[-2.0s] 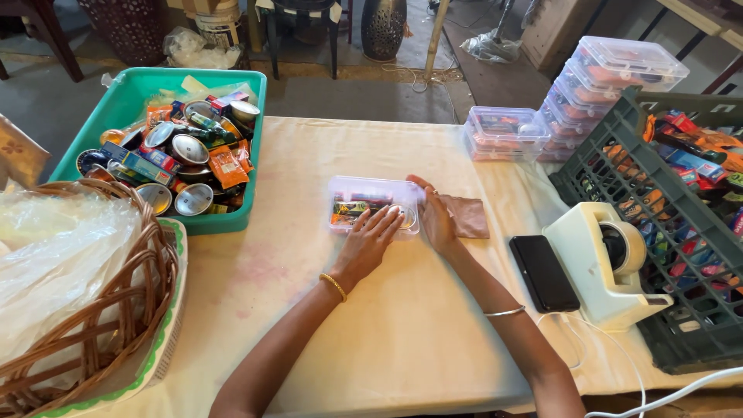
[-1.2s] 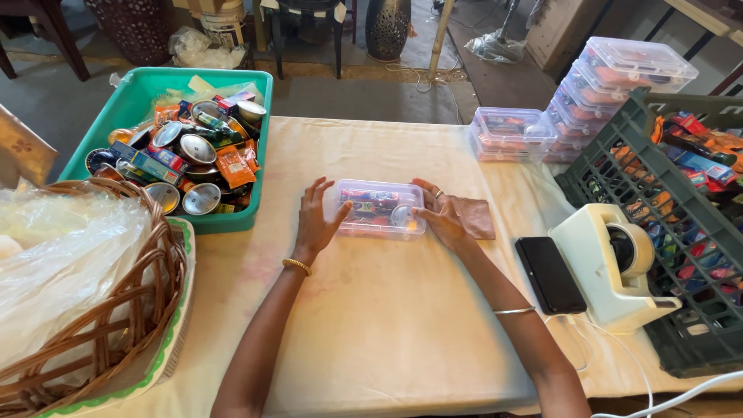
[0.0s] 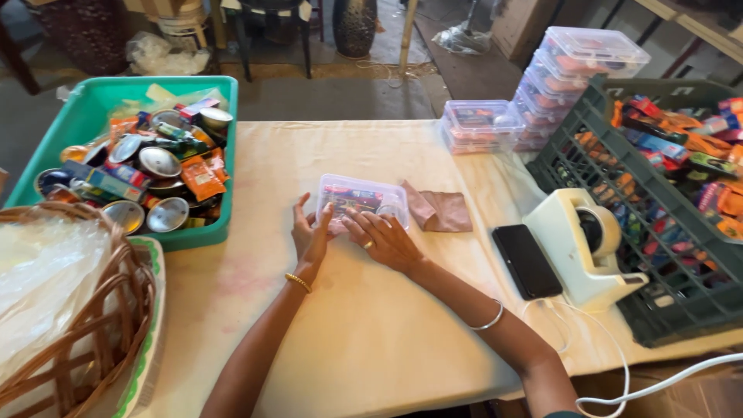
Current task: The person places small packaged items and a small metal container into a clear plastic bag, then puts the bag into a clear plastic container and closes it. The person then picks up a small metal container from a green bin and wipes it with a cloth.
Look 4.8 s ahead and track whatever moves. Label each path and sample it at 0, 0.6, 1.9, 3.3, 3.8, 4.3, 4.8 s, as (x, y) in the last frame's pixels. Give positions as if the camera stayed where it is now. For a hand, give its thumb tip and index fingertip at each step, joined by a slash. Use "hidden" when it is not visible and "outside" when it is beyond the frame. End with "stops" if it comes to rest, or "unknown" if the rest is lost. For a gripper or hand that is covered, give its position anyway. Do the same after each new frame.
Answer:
clear plastic box with hinged lid: (362, 206) (383, 189) (498, 97) (504, 96) stops
small dark green bottle: hidden hidden hidden (689, 121) (598, 93) (419, 206) (419, 202)
red and blue toothpaste box: hidden hidden hidden (656, 144) (590, 106) (429, 229) (435, 226)
left hand: (330, 207)/(311, 194) (333, 202)/(326, 191) (350, 205)/(358, 220) (352, 208)/(360, 225) (351, 208)/(359, 224) (353, 205)/(350, 201) (356, 206)/(353, 206)
right hand: (355, 237)/(345, 220) (385, 212)/(381, 191) (501, 119)/(500, 102) (650, 157)/(658, 133) (594, 126)/(591, 113) (436, 246)/(433, 229) (657, 138)/(647, 126)

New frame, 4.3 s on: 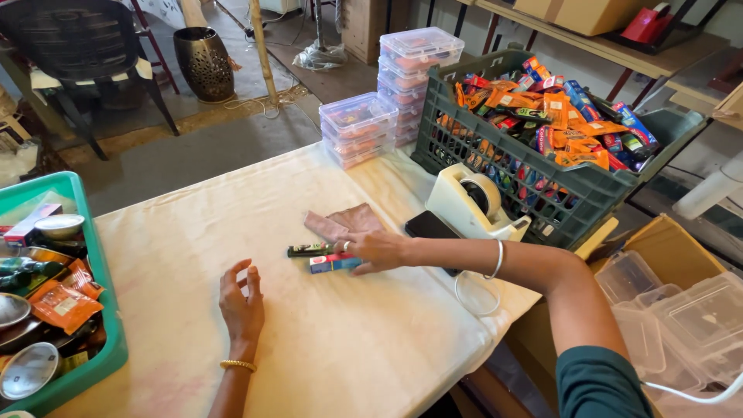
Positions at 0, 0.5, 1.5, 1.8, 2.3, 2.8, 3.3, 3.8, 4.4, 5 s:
orange sachet: hidden hidden hidden hidden (499, 102) (501, 80) (319, 229) (301, 233) stops
left hand: (252, 267)/(248, 263) (256, 267)/(254, 266) (260, 266)/(258, 264) (262, 266)/(259, 264) (261, 266)/(260, 264) (266, 262)/(263, 262) (265, 260)/(263, 259) (263, 259)/(262, 260) (259, 260)/(259, 261) (258, 264)/(257, 263)
right hand: (350, 273)/(341, 257) (489, 109)/(480, 102) (499, 131)/(489, 120) (503, 129)/(488, 121) (505, 130)/(493, 124) (514, 70)/(516, 73) (334, 211)/(338, 205) (366, 158)/(374, 155) (498, 131)/(482, 113) (486, 119)/(479, 107)

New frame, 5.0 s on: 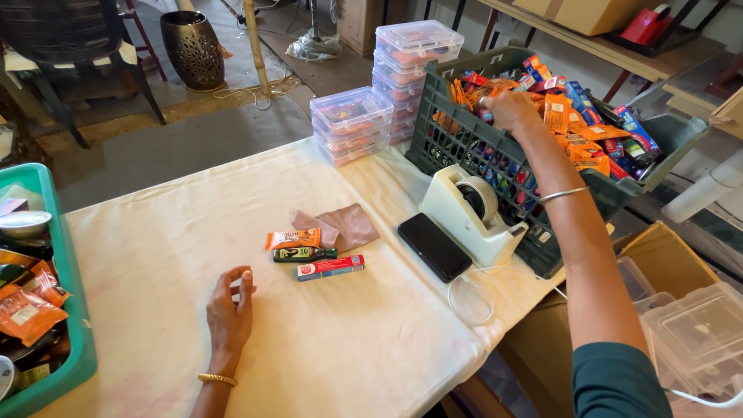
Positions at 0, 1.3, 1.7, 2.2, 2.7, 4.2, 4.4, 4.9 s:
pinkish-brown cloth: (340, 226) (340, 226) (340, 226) (340, 226) (328, 225) (272, 326) (265, 347) (253, 333)
small round foil-topped metal container: hidden hidden (384, 97) (226, 278) (222, 275) (173, 284) stops
left hand: (248, 273)/(246, 271) (249, 272)/(248, 269) (249, 268)/(247, 265) (227, 269)/(227, 259) (231, 282)/(202, 256) (187, 281)/(156, 271) stops
right hand: (490, 121)/(484, 108) (491, 128)/(488, 119) (402, 106)/(400, 106) (251, 299)/(248, 280) (329, 214)/(352, 202) (272, 284)/(270, 265) (252, 317)/(246, 299) (251, 288)/(254, 266)

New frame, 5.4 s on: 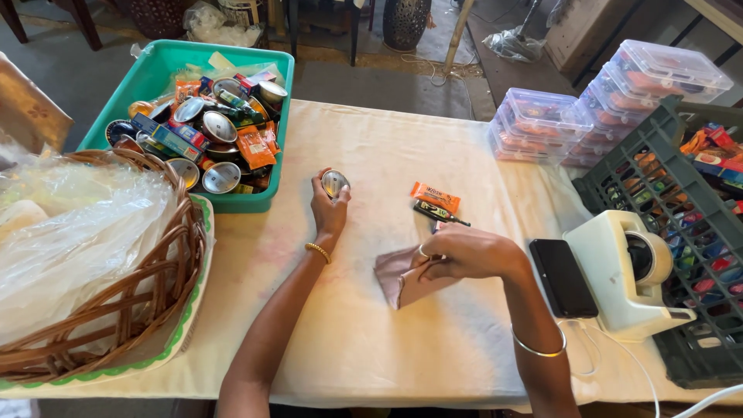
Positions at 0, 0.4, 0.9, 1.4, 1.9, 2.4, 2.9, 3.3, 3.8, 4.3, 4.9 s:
pinkish-brown cloth: (409, 276) (410, 281) (414, 279) (408, 235) (407, 233) (410, 231) (413, 212) (399, 233) (442, 190) (396, 191) (408, 200)
small round foil-topped metal container: (334, 183) (336, 184) (353, 190) (352, 190) (350, 190) (350, 187) (350, 186) (349, 184) (391, 204) (388, 199) (395, 201)
left hand: (345, 187)/(330, 169) (345, 188)/(330, 169) (361, 186)/(351, 173) (361, 187)/(352, 175) (360, 187)/(349, 175) (363, 196)/(340, 170) (364, 192)/(335, 168) (362, 189)/(335, 168) (400, 213)/(385, 184) (396, 207)/(393, 191) (395, 211)/(394, 187)
right hand: (424, 271)/(419, 262) (408, 269)/(403, 256) (408, 262)/(404, 248) (403, 235)/(419, 205) (397, 219)/(416, 205) (405, 207)/(414, 207) (419, 200)/(417, 201) (404, 224)/(409, 226) (446, 184)/(452, 190) (404, 214)/(395, 189) (410, 202)/(407, 183)

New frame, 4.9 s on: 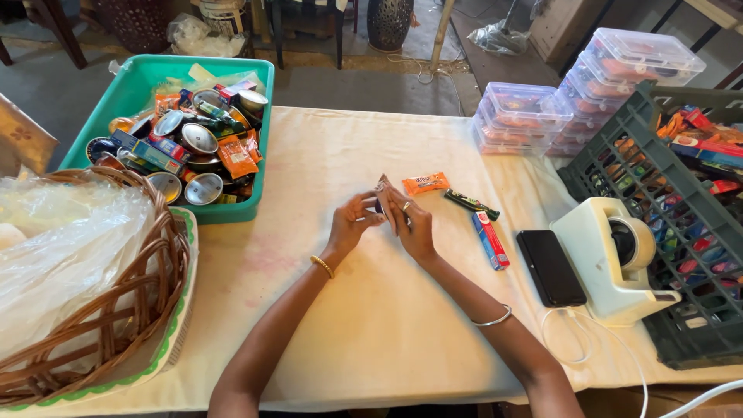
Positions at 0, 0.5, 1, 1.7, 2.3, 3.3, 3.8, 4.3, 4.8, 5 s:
pinkish-brown cloth: (389, 203) (383, 213) (374, 208) (359, 219) (379, 208) (385, 202) (380, 199) stops
small round foil-topped metal container: (378, 204) (375, 209) (368, 210) (361, 190) (371, 203) (375, 208) (376, 205) (369, 215) (369, 209) (367, 198)
left hand: (379, 214)/(377, 191) (373, 210)/(377, 195) (365, 201)/(376, 205) (350, 193)/(362, 188) (367, 204)/(369, 185) (367, 205)/(373, 191) (370, 208)/(374, 191) (367, 206)/(377, 199) (364, 207)/(372, 190) (362, 203)/(364, 185)
right hand: (391, 206)/(387, 186) (388, 206)/(384, 193) (380, 208)/(376, 193) (369, 217)/(362, 196) (370, 216)/(369, 191) (385, 207)/(383, 199) (387, 207)/(383, 195) (381, 215)/(374, 194) stops

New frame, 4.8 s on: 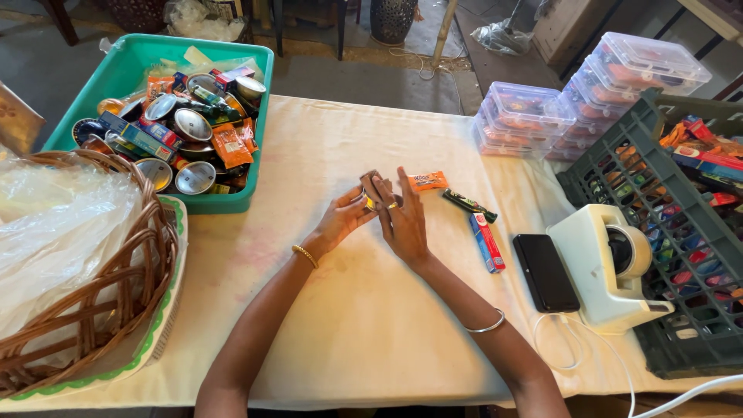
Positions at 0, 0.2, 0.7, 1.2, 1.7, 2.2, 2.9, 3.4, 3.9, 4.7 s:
pinkish-brown cloth: (375, 194) (377, 193) (388, 220) (387, 191) (406, 191) (388, 185) (374, 189) stops
small round foil-topped metal container: (368, 200) (367, 188) (379, 203) (380, 240) (375, 203) (386, 200) (366, 208) (366, 212) (365, 212) (371, 215)
left hand: (363, 197)/(372, 181) (362, 193)/(364, 175) (365, 200)/(374, 184) (391, 243)/(395, 207) (368, 196)/(374, 187) (379, 207)/(382, 184) (366, 197)/(369, 185) (368, 201)/(373, 186) (369, 198)/(377, 190) (379, 213)/(382, 193)
right hand: (381, 204)/(377, 177) (381, 206)/(378, 183) (383, 211)/(379, 199) (391, 201)/(393, 187) (409, 191)/(411, 183) (377, 211)/(384, 173) (375, 218)/(368, 182) (360, 231)/(370, 183) (368, 220)/(372, 181) (373, 225)/(370, 184)

